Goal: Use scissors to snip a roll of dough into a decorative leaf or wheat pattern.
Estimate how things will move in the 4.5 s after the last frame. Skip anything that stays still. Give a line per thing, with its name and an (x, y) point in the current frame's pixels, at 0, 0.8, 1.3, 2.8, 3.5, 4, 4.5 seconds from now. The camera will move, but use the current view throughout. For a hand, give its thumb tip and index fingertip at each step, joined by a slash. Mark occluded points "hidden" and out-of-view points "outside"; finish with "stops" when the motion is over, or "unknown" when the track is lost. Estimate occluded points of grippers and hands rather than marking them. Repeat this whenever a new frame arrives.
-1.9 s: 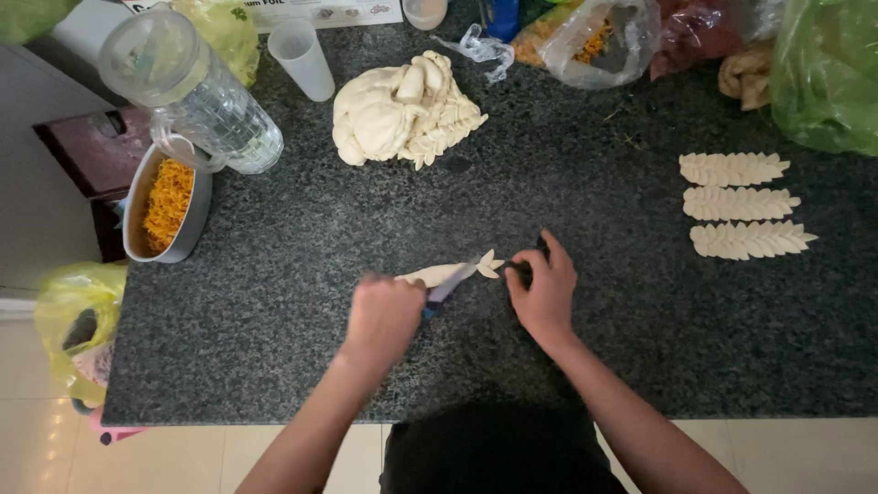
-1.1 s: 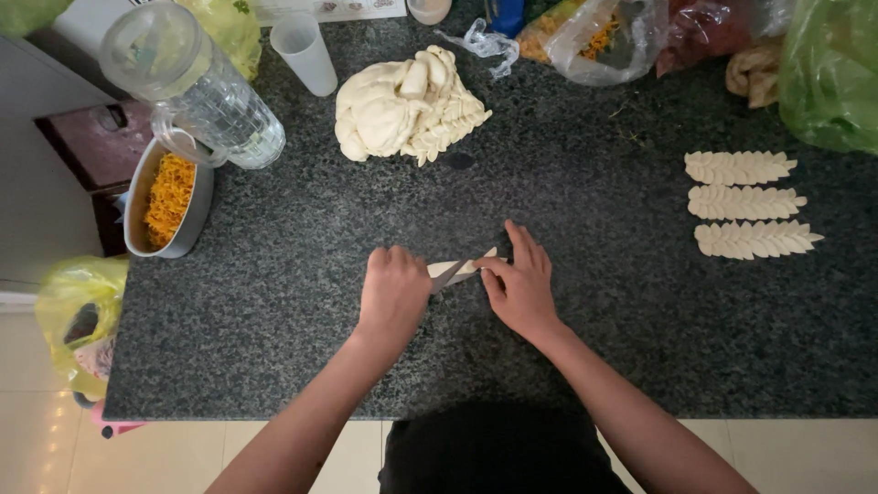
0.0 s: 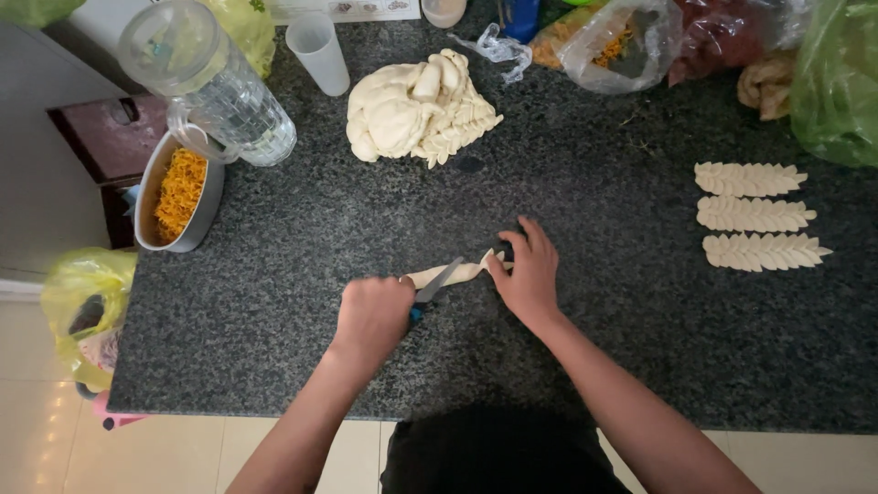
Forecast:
blue-handled scissors: (424, 295) (421, 298) (434, 290) (448, 293) (449, 304) (430, 290) (439, 285)
left hand: (391, 293)/(397, 295) (387, 308)/(393, 303) (414, 274)/(410, 275) (415, 300)/(423, 309) (412, 305)/(422, 313) (413, 283)/(405, 279) (412, 276)/(410, 278)
right hand: (490, 256)/(501, 235) (485, 292)/(484, 257) (496, 266)/(484, 261) (486, 278)/(498, 274) (498, 281)/(515, 277) (495, 263)/(485, 257) (486, 271)/(474, 266)

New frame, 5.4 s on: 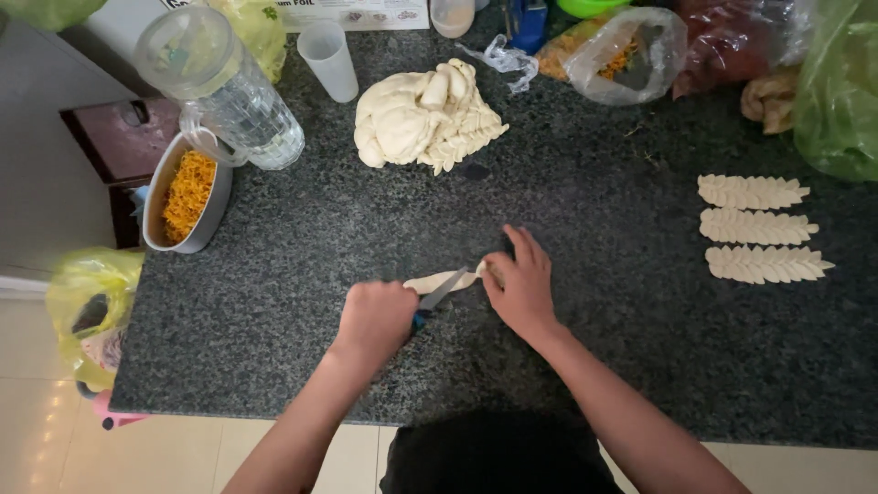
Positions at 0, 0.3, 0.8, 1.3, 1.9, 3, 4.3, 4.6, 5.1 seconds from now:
blue-handled scissors: (428, 303) (425, 305) (416, 306) (416, 307) (416, 302) (444, 296) (444, 310) (443, 311) (421, 301)
left hand: (395, 303)/(399, 310) (395, 314)/(399, 306) (384, 322)/(392, 306) (384, 324)/(394, 301) (393, 291)/(393, 285) (411, 299)/(409, 311) (403, 316)/(414, 327) (404, 314)/(412, 326) (400, 290)/(395, 285)
right hand: (483, 271)/(486, 262) (488, 266)/(491, 245) (479, 294)/(473, 263) (482, 292)/(485, 258) (490, 283)/(483, 259) (465, 286)/(466, 275) (488, 291)/(500, 291) (492, 288)/(507, 289) (492, 277)/(485, 271)

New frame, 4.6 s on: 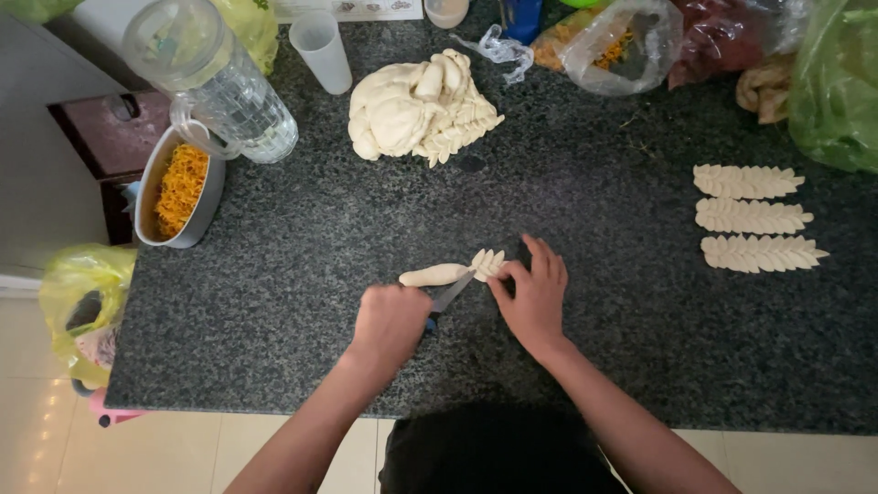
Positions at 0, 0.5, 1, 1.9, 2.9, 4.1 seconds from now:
blue-handled scissors: (440, 302) (418, 292) (430, 284) (441, 288) (402, 297) (407, 292)
left hand: (401, 306)/(409, 317) (397, 281)/(391, 276) (404, 273)/(402, 276) (409, 292)/(415, 307) (368, 311)/(367, 306) (390, 291)/(385, 278)
right hand: (489, 279)/(504, 280) (489, 267)/(482, 261) (477, 271)/(466, 267) (461, 280)/(468, 263) (464, 285)/(465, 259) (484, 267)/(475, 251)

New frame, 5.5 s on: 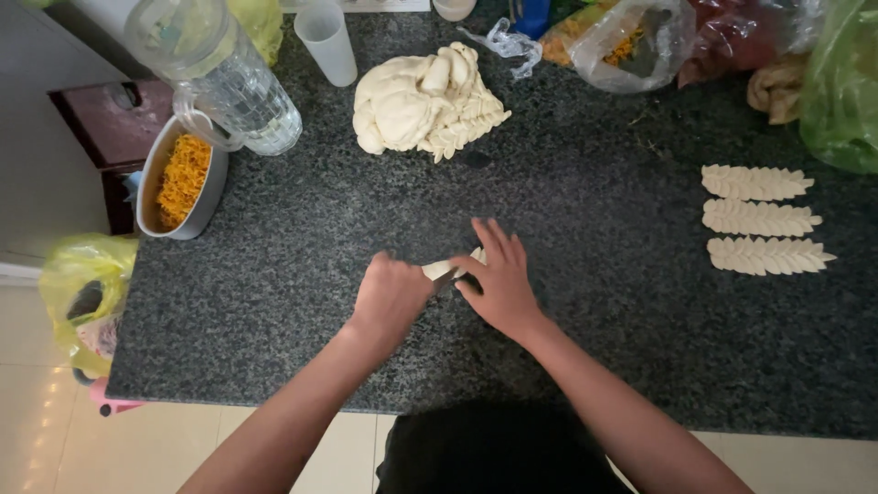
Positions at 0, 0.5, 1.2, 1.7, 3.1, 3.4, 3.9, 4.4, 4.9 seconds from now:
blue-handled scissors: (439, 283) (434, 291) (433, 300) (436, 302) (424, 285) (431, 285) (406, 291) (397, 298) (395, 298)
left hand: (404, 284)/(410, 296) (398, 293)/(406, 303) (397, 305)/(404, 314) (399, 307)/(407, 318) (392, 279)/(390, 281) (399, 288)/(404, 297) (370, 294)/(381, 306) (359, 300)/(367, 310) (358, 306)/(362, 312)
right hand: (458, 281)/(452, 263) (472, 277)/(481, 271) (480, 275)/(487, 273) (483, 274)/(492, 274) (468, 271)/(459, 267) (456, 282)/(459, 264) (463, 261)/(468, 255) (471, 268)/(464, 248) (462, 287)/(462, 257)

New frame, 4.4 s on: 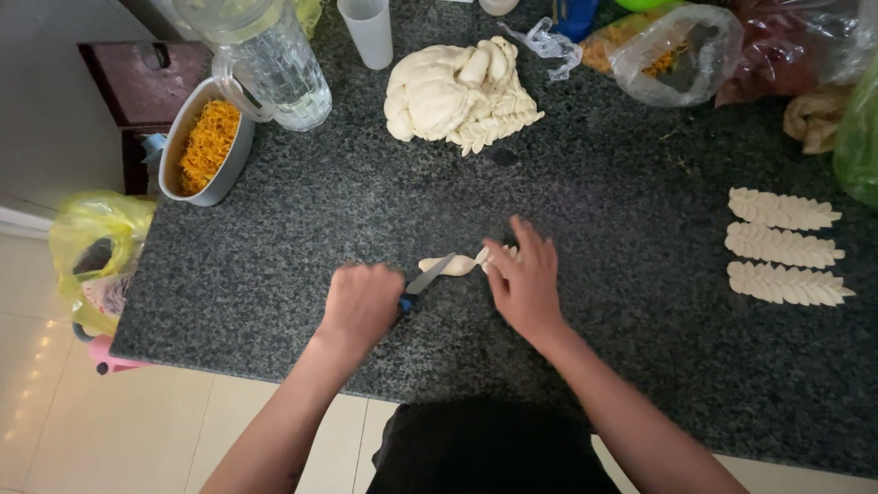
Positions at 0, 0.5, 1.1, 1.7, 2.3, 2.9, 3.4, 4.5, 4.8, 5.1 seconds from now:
blue-handled scissors: (414, 287) (413, 287) (413, 289) (432, 277) (441, 273) (438, 282) (443, 288) (443, 304) (435, 305) (419, 283)
left hand: (377, 285)/(383, 296) (374, 291)/(378, 298) (377, 294)/(382, 300) (409, 262)/(408, 259) (403, 265)/(403, 278) (399, 284)/(409, 300) (401, 293)/(412, 307) (409, 307)/(416, 316) (396, 306)/(404, 308) (396, 270)/(394, 265)
right hand: (491, 264)/(486, 243) (480, 282)/(482, 252) (478, 290)/(476, 259) (487, 269)/(475, 257) (480, 272)/(475, 257) (477, 272)/(481, 265) (477, 279)/(492, 271) (496, 279)/(516, 264) (527, 272)/(537, 253) (506, 267)/(496, 261)

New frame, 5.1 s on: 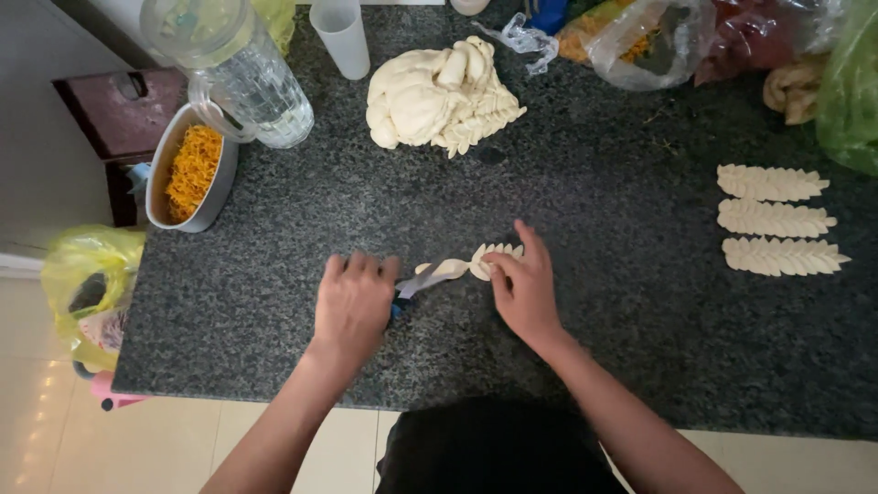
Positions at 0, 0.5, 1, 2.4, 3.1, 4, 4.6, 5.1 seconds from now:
blue-handled scissors: (409, 287) (425, 281) (432, 281) (399, 293) (397, 287) (403, 289) (421, 283) (427, 282)
left hand: (385, 276)/(383, 271) (402, 269)/(400, 268) (399, 281)/(406, 294) (360, 299)/(368, 310) (359, 298)/(365, 308) (376, 273)/(378, 272) (392, 267)/(389, 273) (393, 282)/(400, 295)
right hand: (495, 264)/(485, 259) (476, 269)/(464, 266) (472, 272)/(465, 261) (463, 288)/(462, 254) (467, 274)/(473, 247) (477, 271)/(469, 252) (464, 278)/(458, 267) (464, 276)/(460, 260)

